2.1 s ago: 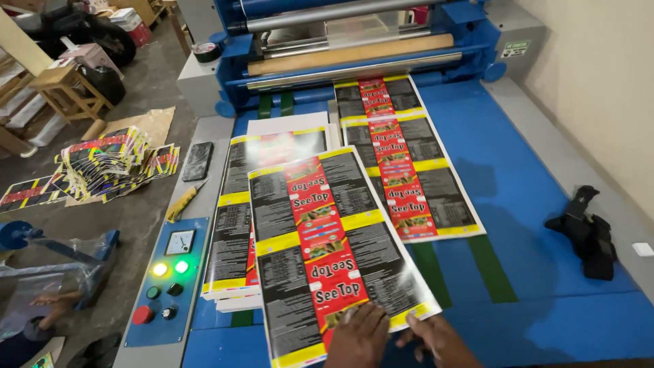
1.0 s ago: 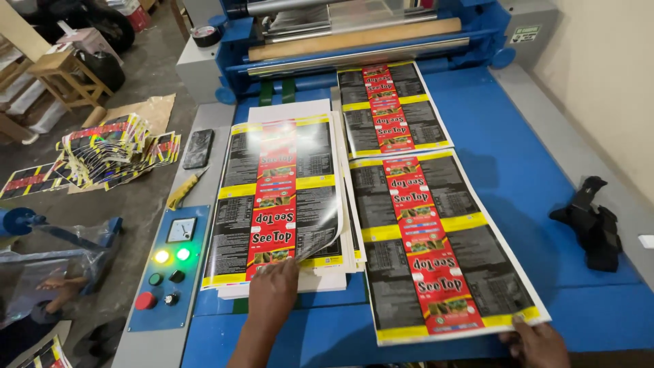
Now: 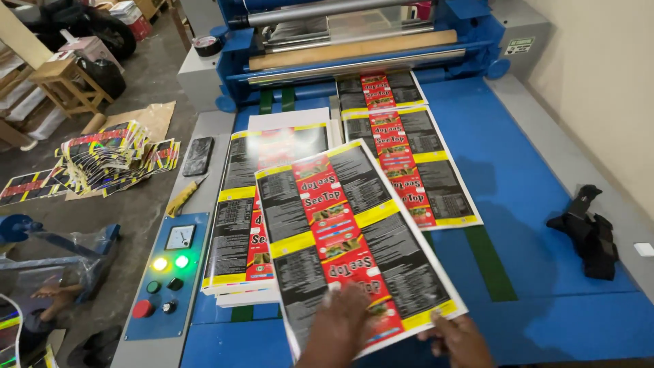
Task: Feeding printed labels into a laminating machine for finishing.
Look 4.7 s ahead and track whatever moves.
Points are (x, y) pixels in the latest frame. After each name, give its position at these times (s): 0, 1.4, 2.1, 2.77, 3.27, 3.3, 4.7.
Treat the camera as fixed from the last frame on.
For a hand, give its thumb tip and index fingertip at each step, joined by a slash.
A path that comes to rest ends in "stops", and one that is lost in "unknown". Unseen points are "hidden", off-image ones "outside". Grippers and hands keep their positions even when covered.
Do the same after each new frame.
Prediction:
printed See Top label sheet: (337, 235) (402, 204) (388, 149) (388, 149) (388, 149) (388, 149) hidden
printed See Top label sheet: (243, 190) (278, 213) (355, 244) (439, 260) (403, 204) (403, 201) (376, 93)
printed See Top label sheet: hidden hidden (248, 185) (275, 199) (285, 205) (287, 205) (432, 256)
left hand: (375, 324)/(369, 299) (297, 300)/(296, 283) (330, 296)/(328, 277) (284, 279)/(284, 268) (305, 281)/(302, 278) (305, 281)/(302, 278) (284, 276)/(284, 265)
right hand: (429, 312)/(424, 307) (486, 283)/(480, 280) (464, 318)/(459, 315) (541, 362)/(537, 353) (479, 276)/(475, 274) (478, 271)/(473, 269) outside/(536, 357)

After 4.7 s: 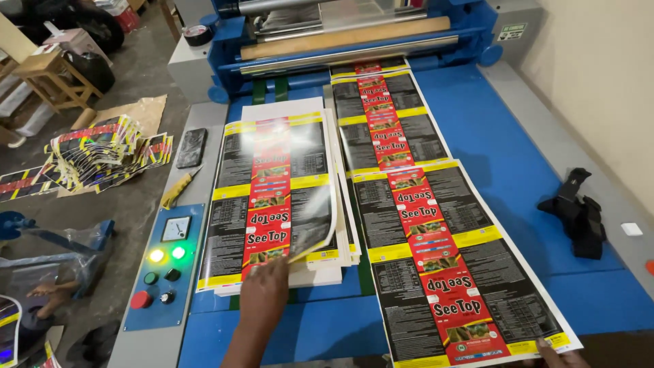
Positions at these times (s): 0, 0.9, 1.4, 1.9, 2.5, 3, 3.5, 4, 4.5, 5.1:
printed See Top label sheet: (434, 247) (409, 170) (409, 170) (409, 170) (409, 170) (409, 170) (409, 170) hidden hidden hidden
printed See Top label sheet: (270, 189) (291, 212) (352, 255) (434, 244) (419, 223) (404, 169) stops
printed See Top label sheet: hidden hidden (254, 194) (254, 194) (281, 206) (287, 221) (352, 231) (429, 244) (424, 230) (376, 100)
printed See Top label sheet: hidden hidden hidden hidden hidden hidden (259, 189) (259, 189) (276, 197) (272, 196)
left hand: (283, 270)/(283, 259) (320, 296)/(322, 282) (370, 319)/(365, 299) (302, 285)/(292, 267) (305, 286)/(298, 290) (332, 305)/(332, 295) (348, 291)/(339, 270) (297, 282)/(291, 265) (299, 281)/(295, 278) (292, 271)/(290, 260)
right hand: (538, 357)/(536, 345) (475, 294)/(474, 282) (445, 314)/(438, 316) (535, 344)/(532, 330) (502, 309)/(497, 305) (472, 293)/(471, 279) (453, 307)/(449, 303) (538, 344)/(535, 332) (508, 309)/(504, 305) (473, 298)/(470, 287)

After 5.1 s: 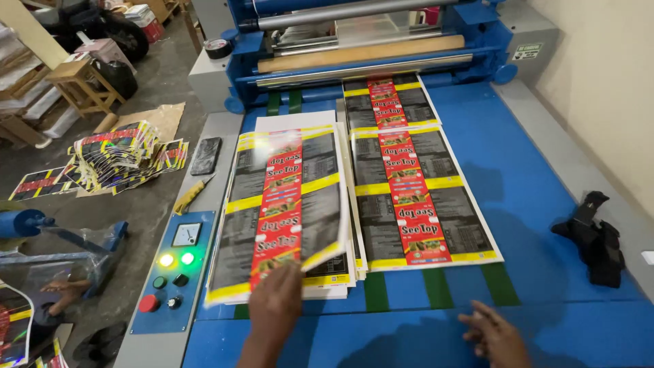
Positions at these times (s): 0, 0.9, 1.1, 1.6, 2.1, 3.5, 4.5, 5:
printed See Top label sheet: (283, 199) (414, 239) (434, 249) (416, 211) (380, 106) (380, 106) (380, 106) hidden
printed See Top label sheet: hidden (280, 196) (279, 198) (282, 196) (279, 198) (428, 241) (376, 114) (376, 114)
printed See Top label sheet: hidden hidden hidden hidden (323, 254) (283, 206) (321, 234) (385, 249)
left hand: (298, 276)/(296, 264) (319, 300)/(303, 264) (294, 283)/(298, 266) (306, 293)/(301, 274) (271, 269)/(269, 256) (291, 290)/(288, 285) (385, 336)/(386, 322) (324, 301)/(303, 269)
right hand: (479, 314)/(476, 303) (531, 349)/(526, 338) (553, 365)/(550, 353) (504, 306)/(499, 307) (481, 303)/(481, 292) (518, 342)/(515, 333) (421, 315)/(416, 312) unknown

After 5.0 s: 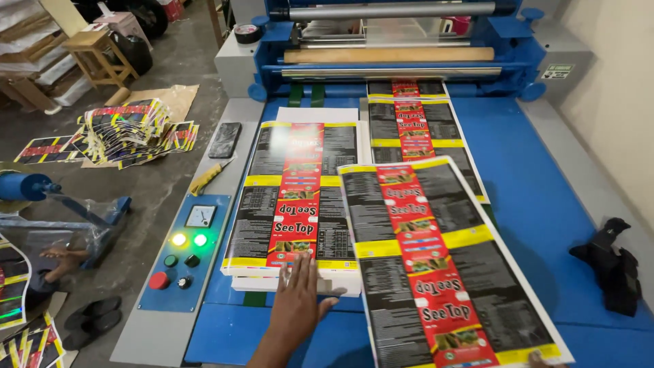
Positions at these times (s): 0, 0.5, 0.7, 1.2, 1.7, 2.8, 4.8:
printed See Top label sheet: (405, 247) (443, 263) (442, 242) (461, 179) (461, 179) (461, 179) hidden
printed See Top label sheet: (300, 182) (310, 188) (317, 191) (321, 194) (357, 225) (440, 244) (412, 111)
printed See Top label sheet: hidden hidden hidden hidden (262, 191) (300, 196) (441, 240)
left hand: (332, 294)/(313, 261) (297, 270)/(299, 266) (300, 279)/(300, 279) (296, 273)/(298, 270) (381, 329)/(387, 312) (305, 281)/(304, 278) (310, 272)/(312, 261)

